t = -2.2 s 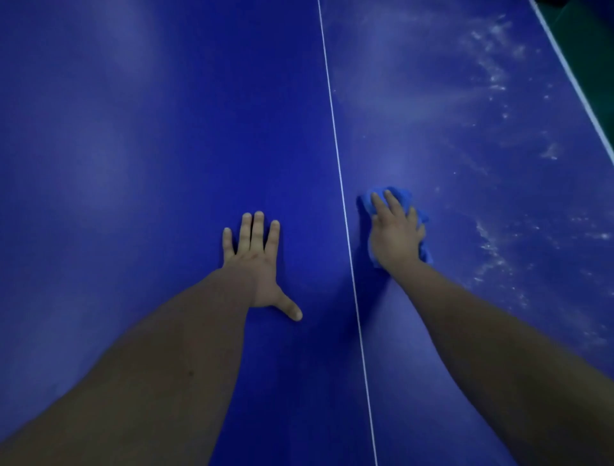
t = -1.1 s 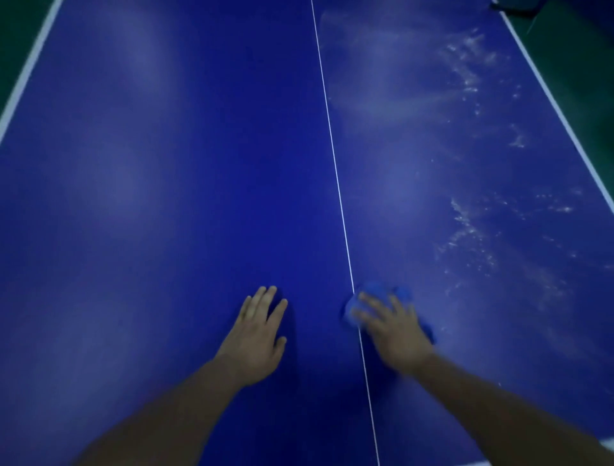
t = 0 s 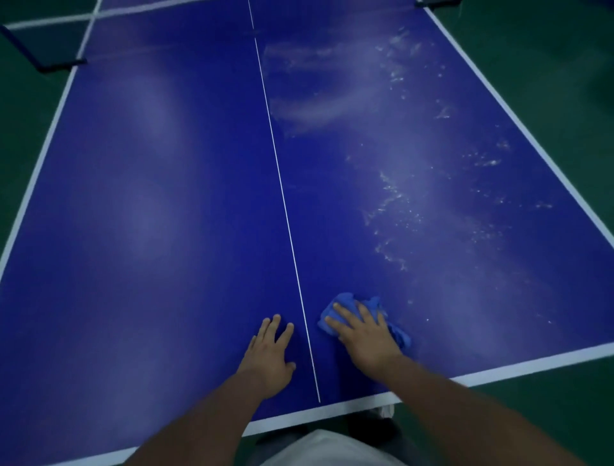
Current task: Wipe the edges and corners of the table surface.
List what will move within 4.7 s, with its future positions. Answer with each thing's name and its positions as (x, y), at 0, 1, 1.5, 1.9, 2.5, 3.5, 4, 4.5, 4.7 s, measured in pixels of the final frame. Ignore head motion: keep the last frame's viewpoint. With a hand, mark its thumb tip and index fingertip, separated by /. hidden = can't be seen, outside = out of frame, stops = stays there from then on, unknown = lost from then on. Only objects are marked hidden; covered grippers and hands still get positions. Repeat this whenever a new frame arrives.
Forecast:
blue cleaning cloth: (363, 324) (345, 368) (338, 356) (350, 317) (322, 357) (439, 323) (341, 352) (347, 326) (368, 328)
left hand: (294, 358)/(289, 318) (285, 356)/(289, 319) (290, 351)/(290, 319) (290, 349)/(288, 321) (287, 358)/(288, 331) (293, 358)/(286, 331) (257, 362)/(252, 339) (304, 324)/(298, 306) (350, 325)/(349, 314)
right hand: (356, 354)/(334, 326) (316, 383)/(313, 360) (312, 377)/(306, 359) (339, 333)/(332, 311) (304, 375)/(301, 356) (421, 313)/(424, 292) (340, 391)/(313, 371) (349, 306)/(341, 306) (371, 313)/(353, 319)

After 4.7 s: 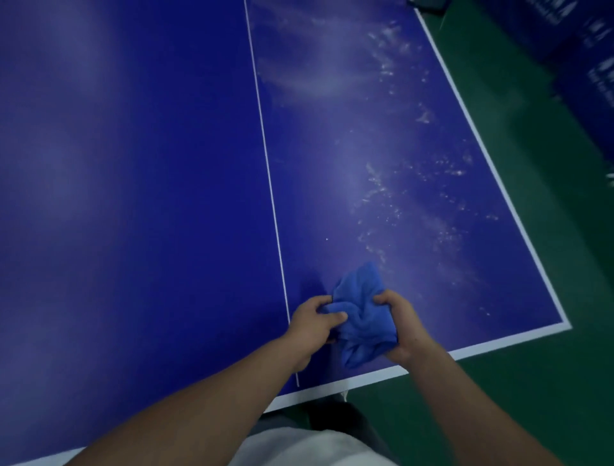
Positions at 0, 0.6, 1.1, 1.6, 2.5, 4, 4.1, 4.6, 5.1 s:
blue cleaning cloth: (363, 315) (378, 289) (355, 306) (286, 349) (179, 361) (409, 244) (373, 248) (383, 197) (363, 194)
left hand: (345, 312)/(341, 301) (385, 286)/(382, 286) (305, 291)/(305, 290) (216, 325)/(223, 311) (109, 361)/(103, 345) (286, 280)/(279, 257) (293, 277)/(278, 249) (281, 226)/(258, 195) (276, 213)/(243, 163)
right hand: (369, 301)/(346, 306) (374, 314)/(368, 301) (360, 285)/(369, 287) (268, 353)/(261, 334) (144, 393)/(136, 366) (400, 224)/(403, 222) (359, 234)/(361, 227) (374, 179)/(375, 177) (349, 177)/(351, 175)

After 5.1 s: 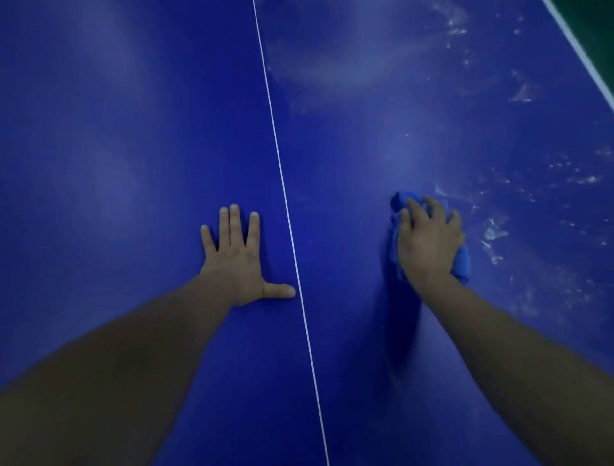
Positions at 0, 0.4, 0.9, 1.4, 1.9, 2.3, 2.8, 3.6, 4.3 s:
blue cleaning cloth: (430, 237) (297, 200) (386, 190) (425, 200) (393, 373) (361, 450) (499, 421) outside outside
left hand: (298, 290)/(250, 211) (298, 289)/(245, 210) (297, 288)/(245, 210) (297, 287)/(246, 209) (294, 390)/(289, 339) (307, 448)/(297, 390) outside/(337, 423) outside/(428, 447) outside/(430, 460)
right hand: (407, 214)/(409, 206) (271, 201)/(267, 192) (369, 173)/(372, 165) (402, 182)/(405, 170) (364, 396)/(347, 375) outside/(308, 441) (463, 395)/(467, 368) outside/(469, 457) outside/(520, 432)

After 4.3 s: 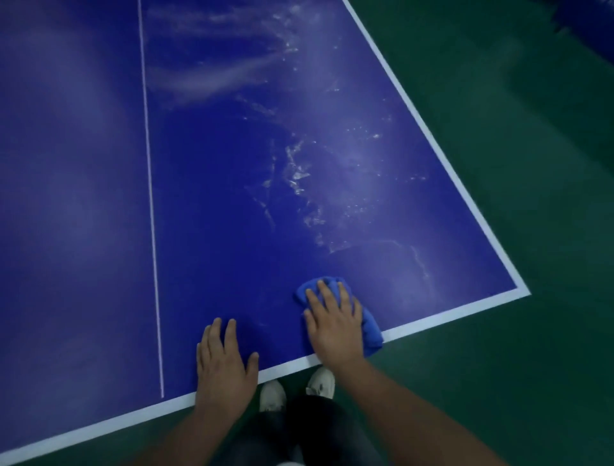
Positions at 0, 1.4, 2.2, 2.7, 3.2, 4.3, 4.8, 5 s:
blue cleaning cloth: (339, 315) (317, 318) (476, 253) (453, 284) (415, 305) (342, 212) (273, 239) (267, 233)
left hand: (255, 348)/(228, 318) (212, 346)/(203, 319) (365, 318)/(349, 292) (394, 311)/(368, 293) (350, 316)/(325, 301) (265, 290)/(251, 272) (220, 283)/(205, 264) (212, 266)/(196, 244)
right hand: (308, 315)/(309, 303) (285, 327)/(288, 313) (451, 243)/(445, 238) (435, 298)/(422, 286) (402, 326)/(387, 318) (326, 212)/(319, 203) (252, 249)/(249, 239) (241, 243)/(239, 232)

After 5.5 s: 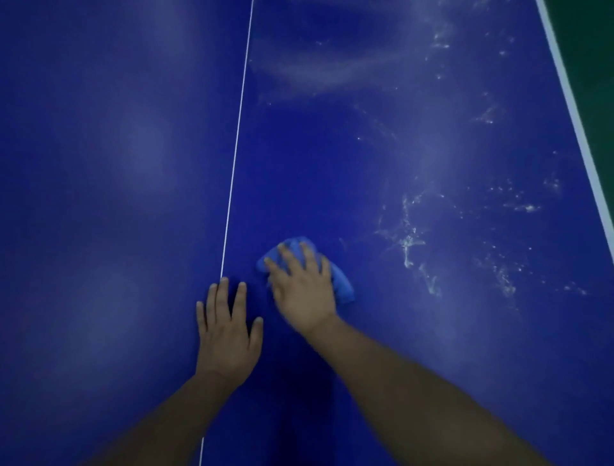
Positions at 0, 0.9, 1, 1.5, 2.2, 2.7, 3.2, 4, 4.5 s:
blue cleaning cloth: (305, 271) (507, 280) (487, 281) (596, 287) outside outside (539, 380) outside (483, 390)
left hand: (256, 317)/(239, 287) (339, 327)/(325, 293) (342, 335)/(326, 300) (428, 376)/(404, 337) (543, 372)/(503, 334) (537, 392)/(495, 355) (504, 452)/(466, 419) outside outside
right hand: (276, 282)/(272, 260) (485, 254)/(486, 244) (473, 256)/(471, 247) (571, 262)/(566, 251) outside outside (526, 406)/(499, 379) outside/(568, 440) (474, 427)/(439, 409)

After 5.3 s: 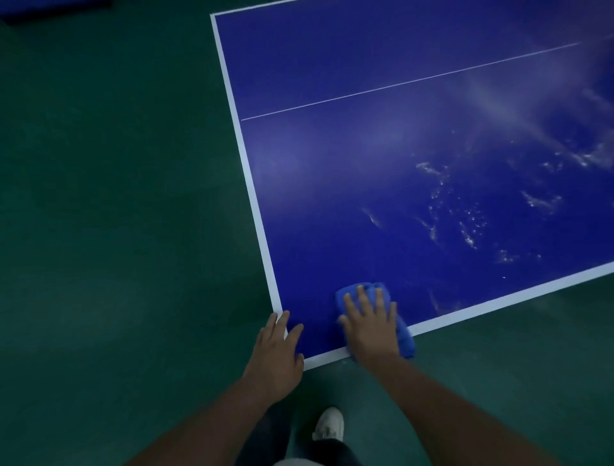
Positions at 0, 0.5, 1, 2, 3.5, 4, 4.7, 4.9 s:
blue cleaning cloth: (374, 320) (420, 299) (367, 282) (415, 138) (346, 134) (364, 150) (326, 243) (337, 320)
left hand: (301, 348)/(299, 315) (303, 312)/(299, 278) (326, 288)/(306, 227) (348, 202)/(319, 160) (344, 208)/(315, 162) (345, 209)/(318, 161) (297, 285)/(283, 264) (286, 316)/(279, 292)
right hand: (342, 315)/(347, 299) (392, 281)/(403, 266) (341, 288)/(342, 273) (397, 131)/(398, 127) (332, 146)/(322, 143) (347, 161)/(338, 155) (309, 260)/(299, 249) (327, 348)/(311, 338)

